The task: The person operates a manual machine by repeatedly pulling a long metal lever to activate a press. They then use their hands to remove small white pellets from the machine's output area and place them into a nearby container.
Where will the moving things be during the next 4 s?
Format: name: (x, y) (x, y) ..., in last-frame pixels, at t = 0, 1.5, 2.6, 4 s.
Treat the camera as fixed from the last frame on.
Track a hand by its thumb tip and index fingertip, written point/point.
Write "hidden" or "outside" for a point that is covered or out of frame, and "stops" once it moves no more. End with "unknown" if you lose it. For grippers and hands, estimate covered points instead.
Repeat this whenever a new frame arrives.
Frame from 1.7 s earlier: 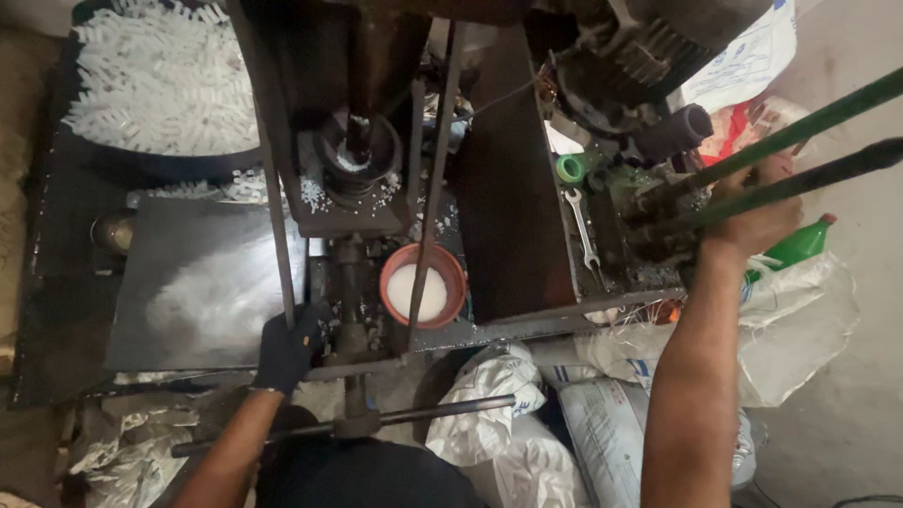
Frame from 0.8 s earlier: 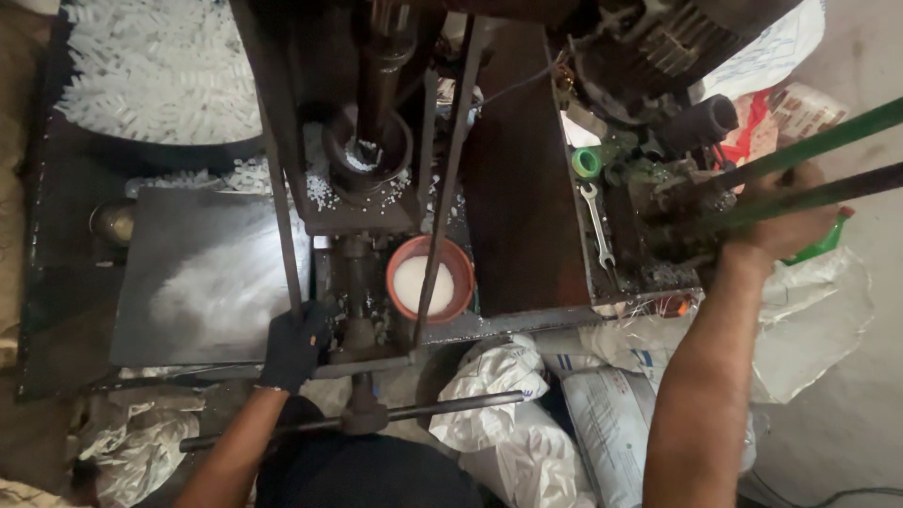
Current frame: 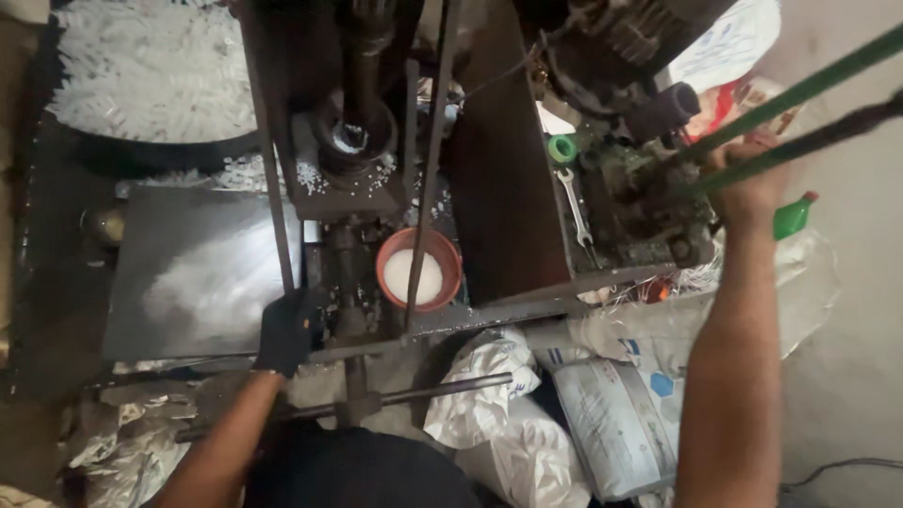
steel T-bar clamp handle: (358, 405) (355, 407) (379, 407) (382, 411)
short black control lever: (742, 190) (727, 206) (768, 230) (768, 230)
left hand: (313, 296)/(320, 307) (231, 439)/(218, 439) (266, 421)/(260, 422) (322, 262)/(310, 251)
right hand: (715, 154)/(725, 173) (708, 161)/(717, 172) (559, 364)/(539, 379) (388, 242)/(386, 242)

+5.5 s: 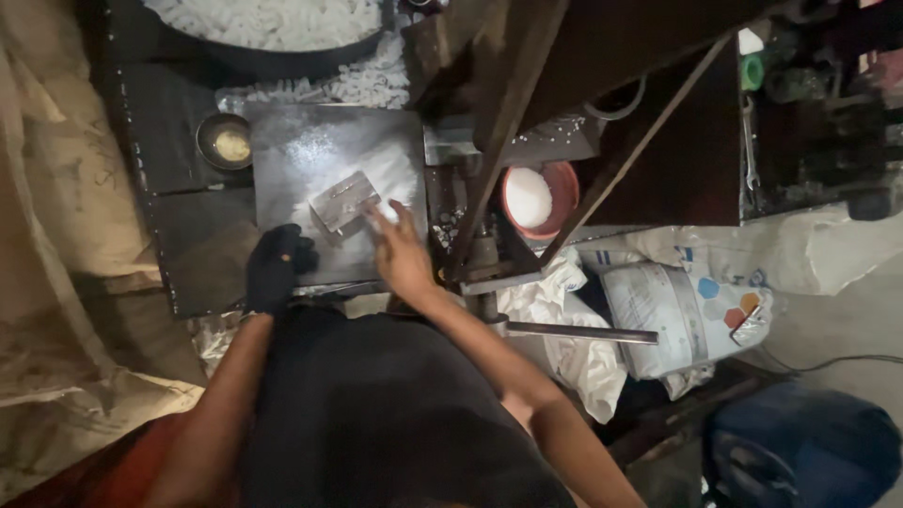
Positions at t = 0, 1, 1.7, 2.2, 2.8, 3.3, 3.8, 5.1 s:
metal mold block with pins: (343, 202) (351, 213) (344, 217) (344, 217) (350, 225) (366, 234) (399, 223) (340, 207)
flat metal mold plate: (354, 217) (365, 231) (415, 207) hidden hidden hidden hidden hidden
left hand: (293, 238)/(300, 234) (313, 265)/(319, 257) (419, 221)/(402, 198) (443, 178)/(437, 168) (364, 262)/(346, 192) (374, 209)/(380, 201) (405, 246)/(411, 198) (332, 197)/(321, 186)
right hand: (386, 248)/(373, 208) (340, 249)/(392, 203) (491, 258)/(493, 253) (505, 245)/(507, 239) (502, 240)/(504, 236) (505, 241)/(508, 237) (503, 245)/(506, 237) (381, 243)/(376, 245)

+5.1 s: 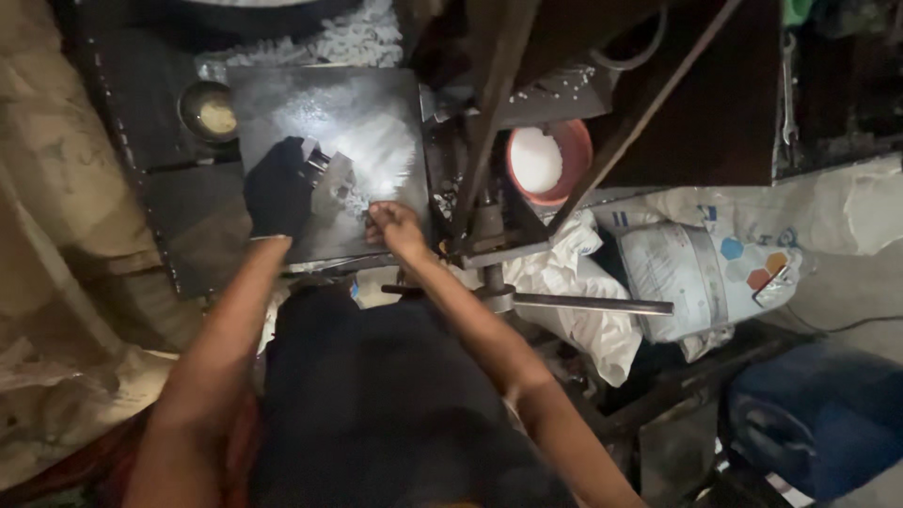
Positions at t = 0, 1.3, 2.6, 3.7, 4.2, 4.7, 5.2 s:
metal mold block with pins: (325, 169) (305, 194) (336, 190) (357, 168) (431, 110) (432, 109) hidden
flat metal mold plate: hidden hidden (409, 171) (369, 177) hidden hidden hidden
left hand: (314, 159)/(301, 147) (321, 216)/(284, 187) (412, 184)/(399, 168) (366, 201)/(338, 156) (435, 136)/(423, 82) (436, 132)/(422, 108) (430, 139)/(438, 110)
right hand: (372, 208)/(367, 210) (318, 177)/(302, 167) (486, 230)/(486, 229) (449, 237)/(445, 228) (513, 206)/(515, 212) (508, 210)/(512, 222) (509, 212)/(512, 220)

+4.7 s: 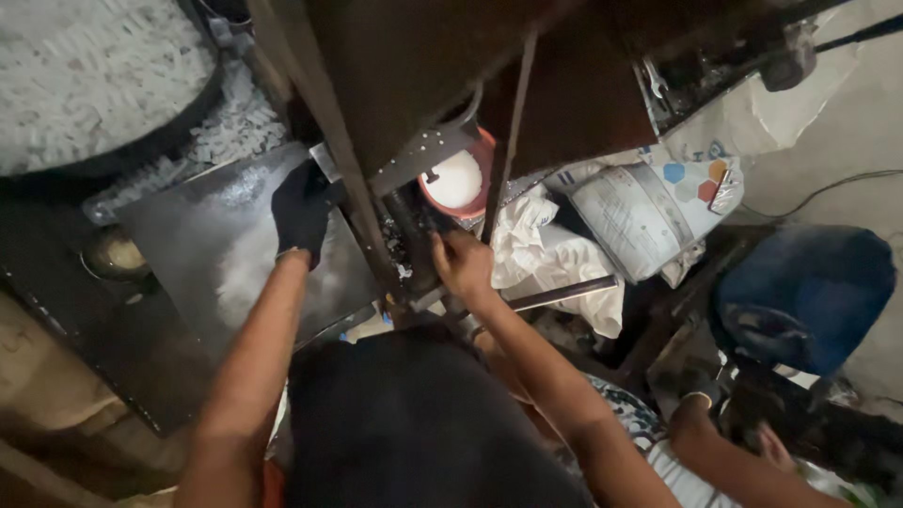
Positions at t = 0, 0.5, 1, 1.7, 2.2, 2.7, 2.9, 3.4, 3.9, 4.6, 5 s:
steel T-bar clamp handle: (466, 316) (466, 316) (444, 327) (446, 314) (453, 330) stops
short black control lever: (864, 34) (864, 34) (864, 34) (864, 34) (864, 34) (864, 34) (864, 34) outside outside outside (848, 63)
left hand: (338, 185)/(318, 165) (342, 185)/(339, 156) (290, 305)/(290, 300) (360, 368)/(366, 352) (373, 334)/(367, 316) (383, 259)/(377, 252) (373, 248)/(380, 255) (375, 251)/(387, 253) (379, 248)/(388, 252) (375, 251)/(383, 258) (378, 248)/(377, 248)
right hand: (435, 236)/(445, 245) (437, 237)/(444, 243) (489, 294)/(494, 283) (593, 234)/(565, 226) (567, 214)/(552, 238) (656, 159)/(680, 142) outside outside outside outside (868, 11)/(860, 39)

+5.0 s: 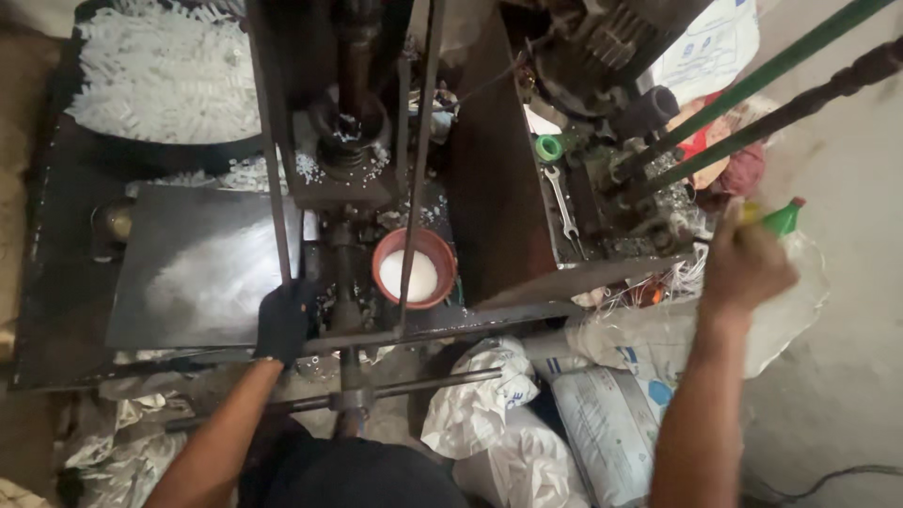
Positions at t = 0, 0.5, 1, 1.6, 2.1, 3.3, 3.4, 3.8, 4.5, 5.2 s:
steel T-bar clamp handle: (351, 399) (356, 403) (371, 411) (375, 408) (383, 398) (379, 411) stops
short black control lever: (734, 248) (740, 258) (743, 217) stops
metal mold block with pins: hidden hidden hidden hidden hidden hidden hidden (239, 244) (199, 251) (197, 254)
left hand: (309, 286)/(313, 291) (254, 410)/(255, 397) (252, 437)/(245, 436) (261, 421)/(255, 421) (271, 391)/(276, 395) (319, 245)/(312, 224) (313, 247)/(304, 224) (245, 266)/(220, 236) (211, 277)/(176, 244) (185, 271)/(173, 260)
right hand: (730, 204)/(733, 227) (765, 232)/(755, 238) (540, 351)/(525, 351) (543, 364)/(522, 375) (201, 440)/(195, 437) (373, 246)/(369, 245) (365, 247)/(361, 249) (358, 237)/(362, 236) (362, 239)/(369, 233) (247, 307)/(256, 295)

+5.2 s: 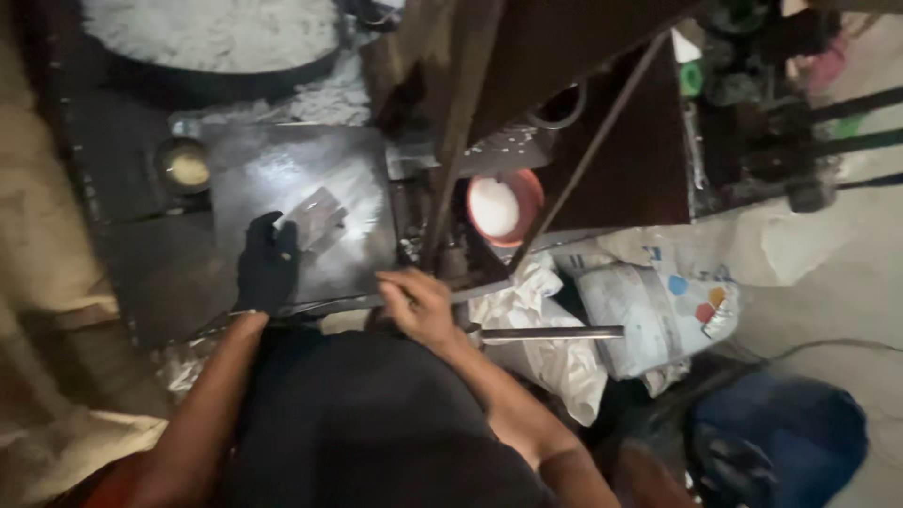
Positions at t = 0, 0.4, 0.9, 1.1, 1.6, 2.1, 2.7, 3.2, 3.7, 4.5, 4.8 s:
metal mold block with pins: (315, 219) (317, 229) (319, 236) (319, 236) (319, 236) (320, 240) (343, 248) (371, 245) (305, 239) (309, 229) (296, 235)
flat metal mold plate: (327, 231) (333, 247) (352, 262) (372, 222) hidden hidden hidden hidden hidden hidden hidden
white molded plastic piece: hidden hidden hidden hidden hidden hidden hidden hidden hidden (324, 249) (355, 249)
left hand: (297, 234)/(275, 220) (278, 286)/(282, 279) (358, 282)/(344, 249) (378, 245)/(370, 217) (397, 183)/(393, 170) (332, 274)/(307, 201) (343, 230)/(351, 219) (369, 259)/(374, 218) (303, 239)/(290, 196) (287, 212)/(287, 205) (257, 236)/(256, 222)
right hand: (391, 280)/(394, 264) (308, 265)/(355, 211) (361, 297)/(375, 258) (437, 279)/(437, 272) (461, 253)/(464, 246) (484, 251)/(485, 239) (478, 246)/(481, 246) (473, 249)/(477, 247) (408, 285)/(407, 278) (338, 255)/(334, 256) (366, 260)/(360, 260)

